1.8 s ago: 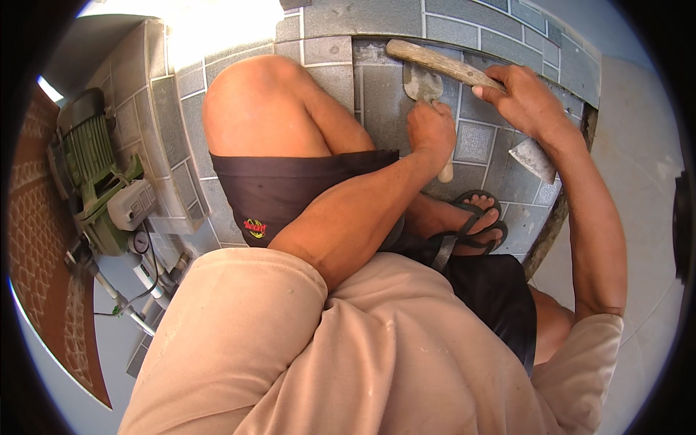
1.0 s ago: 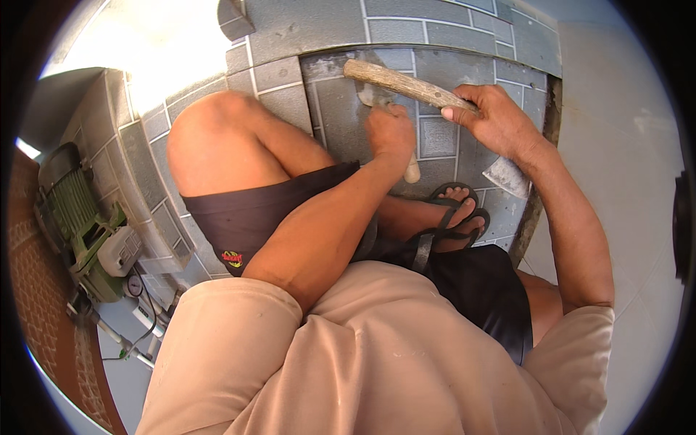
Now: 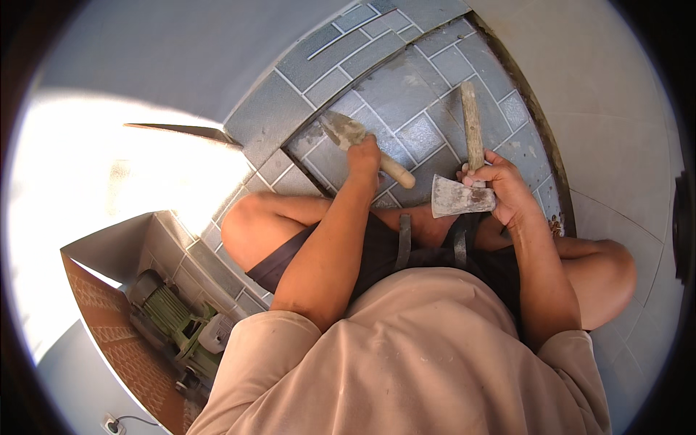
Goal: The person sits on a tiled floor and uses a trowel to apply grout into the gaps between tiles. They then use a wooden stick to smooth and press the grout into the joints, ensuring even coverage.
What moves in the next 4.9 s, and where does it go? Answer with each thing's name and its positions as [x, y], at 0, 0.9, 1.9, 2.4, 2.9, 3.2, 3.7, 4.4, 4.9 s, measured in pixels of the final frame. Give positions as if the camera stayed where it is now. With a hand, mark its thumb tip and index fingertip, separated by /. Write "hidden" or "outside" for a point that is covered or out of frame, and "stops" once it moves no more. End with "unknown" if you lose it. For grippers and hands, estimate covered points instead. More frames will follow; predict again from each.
hatchet with wooden handle: [474, 148] [436, 122] [416, 126] [421, 136] [414, 130] [414, 127] [417, 129] [423, 121] [430, 116]
left hand: [369, 135]/[375, 147] [331, 107]/[303, 74] stops
right hand: [472, 167]/[468, 156] [465, 143]/[464, 145] [450, 148]/[446, 151] [455, 156]/[452, 158] [451, 150]/[452, 152] [453, 151]/[454, 153] [453, 150]/[450, 152] [459, 143]/[455, 145] [467, 142]/[462, 143]

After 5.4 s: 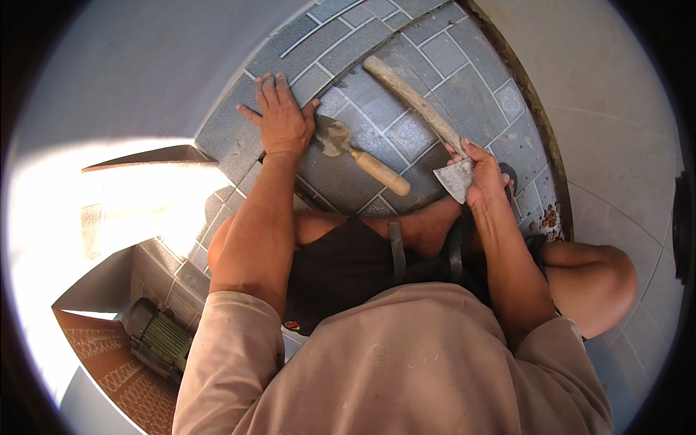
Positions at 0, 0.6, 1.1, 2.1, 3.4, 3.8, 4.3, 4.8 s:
hatchet with wooden handle: [427, 111] [416, 116] [479, 87] [469, 80] [477, 81] stops
right hand: [463, 139]/[458, 139] [456, 142]/[452, 142] [488, 114]/[482, 112] [476, 105]/[479, 110] [530, 172]/[529, 169] [562, 120]/[564, 121] [464, 86]/[462, 80] [358, 79]/[363, 65]

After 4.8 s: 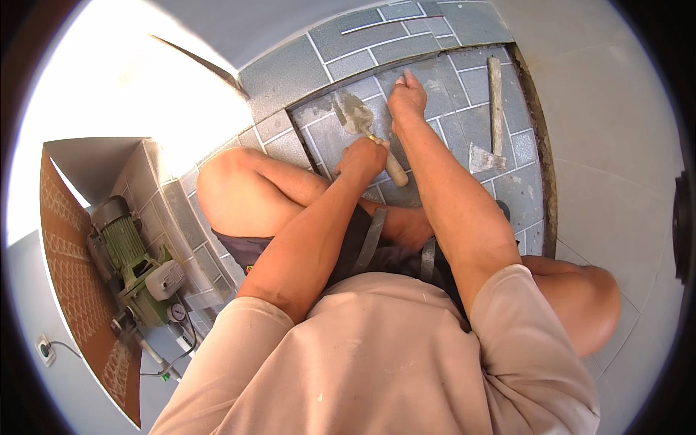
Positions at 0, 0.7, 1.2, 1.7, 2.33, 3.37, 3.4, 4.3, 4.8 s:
trowel with wooden handle: [371, 137] [369, 140] [365, 142] [361, 139] [358, 142] [363, 141] [363, 140] [357, 141] [350, 140]
hatchet with wooden handle: [497, 113] [497, 113] [497, 113] [497, 113] [497, 113] [497, 113] [497, 113] [459, 111] [458, 111]
left hand: [385, 146]/[369, 148] [383, 151]/[370, 151] [380, 151]/[362, 145] [376, 145]/[356, 150] [367, 148]/[355, 145] [376, 142]/[362, 150] [373, 143]/[359, 151] [370, 142]/[354, 145] [360, 140]/[347, 147]
right hand: [396, 80]/[404, 72] [385, 79]/[396, 65] [335, 102]/[355, 79] [311, 116]/[331, 86] [323, 97]/[323, 96] [421, 65]/[426, 62] [425, 69]/[434, 65] [452, 124]/[465, 109] [448, 123]/[458, 107]

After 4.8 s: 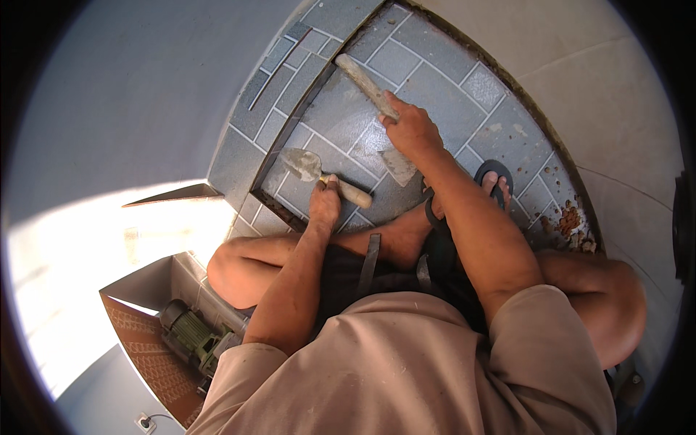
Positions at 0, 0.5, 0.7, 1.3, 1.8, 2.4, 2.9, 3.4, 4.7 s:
hatchet with wooden handle: [383, 103] [399, 95] [386, 105] [396, 94] [397, 94] [386, 100] [391, 98] [395, 91] [385, 102]
right hand: [384, 119]/[389, 95] [393, 109]/[403, 87] [387, 115]/[395, 92] [390, 114]/[396, 89] [392, 111]/[400, 87] [388, 115]/[393, 88] stops

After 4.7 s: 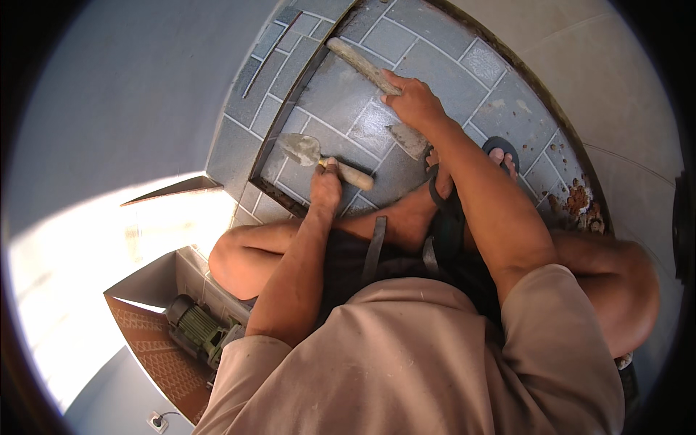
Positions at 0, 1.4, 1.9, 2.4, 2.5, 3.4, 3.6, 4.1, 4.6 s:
hatchet with wooden handle: [383, 83] [380, 83] [381, 82] [389, 73] [382, 83] [385, 80] [393, 72] [382, 85] [413, 58]
right hand: [388, 97]/[389, 71] [384, 97]/[387, 70] [384, 96]/[389, 70] [385, 94]/[389, 68] [386, 94]/[391, 69] [387, 95]/[394, 68] [390, 95]/[395, 69] [386, 96]/[393, 70] [418, 78]/[423, 53]

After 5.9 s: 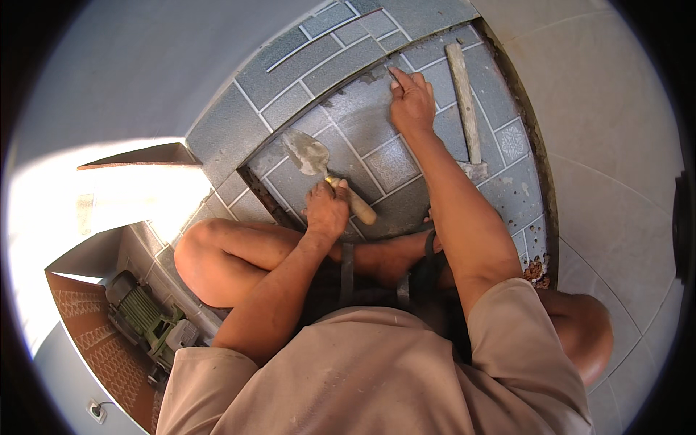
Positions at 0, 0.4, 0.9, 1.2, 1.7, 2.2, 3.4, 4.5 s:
right hand: [395, 86]/[389, 71] [399, 83]/[393, 66] [390, 88]/[385, 72] [376, 93]/[375, 74] [377, 93]/[373, 78] [367, 95]/[361, 81] [360, 102]/[352, 82] [326, 125]/[322, 103]

